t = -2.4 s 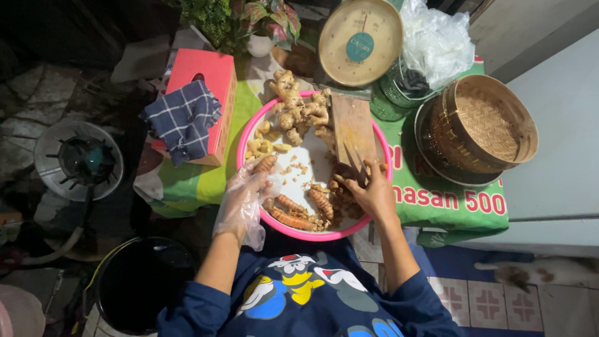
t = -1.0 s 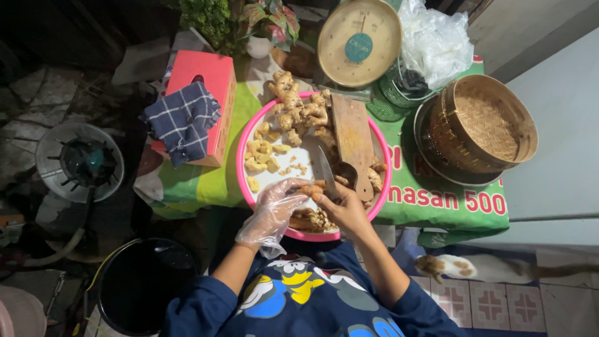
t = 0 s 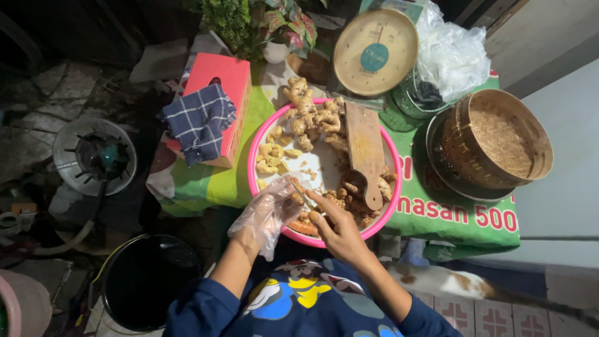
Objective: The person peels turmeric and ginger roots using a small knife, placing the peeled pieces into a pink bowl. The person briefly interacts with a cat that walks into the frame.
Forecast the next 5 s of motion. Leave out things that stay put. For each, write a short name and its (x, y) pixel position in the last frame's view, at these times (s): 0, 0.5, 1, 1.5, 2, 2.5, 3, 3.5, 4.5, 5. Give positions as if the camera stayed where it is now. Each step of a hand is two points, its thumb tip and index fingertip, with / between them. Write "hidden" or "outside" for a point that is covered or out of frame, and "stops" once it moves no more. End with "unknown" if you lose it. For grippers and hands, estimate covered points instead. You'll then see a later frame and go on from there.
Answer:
small kitchen knife: (306, 198) (299, 203) (293, 203) (297, 202) (300, 202) (301, 205) (295, 201) (300, 201) (299, 189) (303, 186)
left hand: (291, 184)/(293, 176) (290, 188)/(291, 177) (288, 183)/(292, 178) (289, 188)/(296, 182) (288, 183)/(295, 181) (285, 184)/(292, 182) (281, 184)/(289, 179) (278, 187)/(289, 180) (282, 183)/(291, 175) (288, 187)/(295, 175)
right hand: (312, 216)/(307, 194) (305, 218)/(307, 192) (304, 220)/(301, 195) (304, 219)/(304, 204) (304, 217)/(304, 202) (302, 219)/(302, 197) (303, 214)/(299, 192) (304, 215)/(300, 193) (307, 210)/(299, 187) (311, 204)/(303, 182)

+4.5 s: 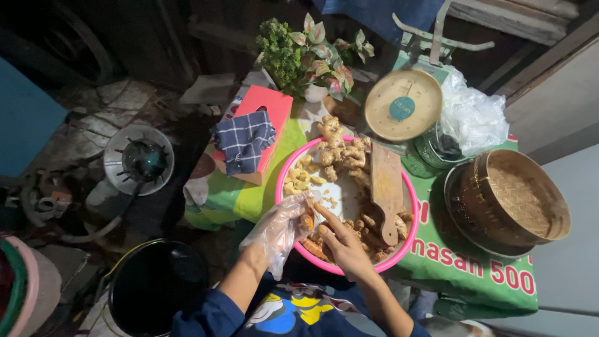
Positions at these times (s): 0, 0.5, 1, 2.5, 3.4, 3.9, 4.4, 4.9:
small kitchen knife: (315, 210) (320, 207) (324, 209) (321, 219) (320, 214) (323, 211) (334, 211) (337, 204)
knobby orange turmeric root: (308, 215) (311, 217) (319, 221) (311, 199) (312, 202) (316, 205) (321, 205) (331, 207)
left hand: (301, 202)/(309, 196) (306, 205)/(314, 196) (317, 212)/(327, 200) (299, 200)/(307, 190) (299, 204)/(309, 191) (305, 207)/(317, 192) (306, 207)/(321, 193) (319, 206)/(327, 193)
right hand: (321, 231)/(316, 208) (326, 225)/(320, 204) (328, 218)/(322, 205) (321, 234)/(320, 212) (321, 229)/(319, 204) (328, 226)/(322, 203) (335, 226)/(329, 202) (347, 223)/(341, 202)

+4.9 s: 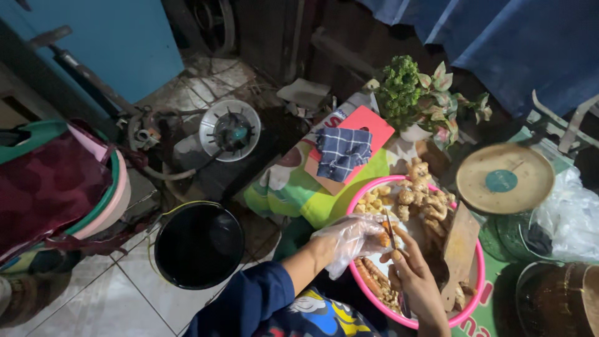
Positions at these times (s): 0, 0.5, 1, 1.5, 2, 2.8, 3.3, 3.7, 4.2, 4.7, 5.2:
small kitchen knife: (391, 234) (411, 239) (431, 243) (410, 217) (238, 186) (204, 196) (179, 168) (159, 168) (230, 170) (245, 137) (261, 119)
knobby orange turmeric root: (385, 234) (396, 237) (391, 244) (337, 227) (169, 196) (171, 216) (147, 196) (135, 188) (182, 199) (218, 150) (234, 121)
small turmeric piece: hidden hidden hidden hidden (243, 193) (209, 205) (175, 177) (171, 178) (232, 178) (242, 147) (251, 127)
left hand: (374, 229)/(384, 220) (379, 232)/(388, 225) (381, 243)/(385, 230) (329, 228)/(341, 215) (178, 189)/(172, 193) (170, 210)/(172, 201) (132, 187)/(142, 184) (125, 182)/(129, 177) (176, 182)/(180, 185) (216, 136)/(220, 140) (229, 113)/(230, 113)
right hand: (397, 255)/(395, 233) (417, 253)/(418, 237) (425, 263)/(437, 247) (389, 233)/(401, 217) (244, 197)/(243, 193) (204, 209)/(205, 213) (176, 183)/(174, 184) (165, 179)/(159, 165) (227, 181)/(232, 181) (237, 148)/(237, 149) (246, 130)/(247, 127)

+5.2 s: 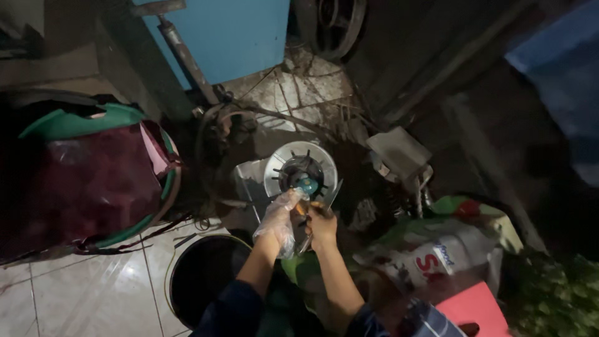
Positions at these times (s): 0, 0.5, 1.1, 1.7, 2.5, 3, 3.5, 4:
small kitchen knife: (330, 200) (394, 252) outside outside outside outside outside outside
knobby orange turmeric root: (299, 205) (359, 250) outside outside outside outside outside outside
small turmeric piece: (316, 206) (375, 252) outside outside outside outside hidden hidden
left hand: (297, 195)/(298, 192) (354, 251)/(363, 228) outside outside outside outside outside outside
right hand: (309, 209)/(310, 203) (368, 262)/(366, 250) outside outside outside outside outside outside

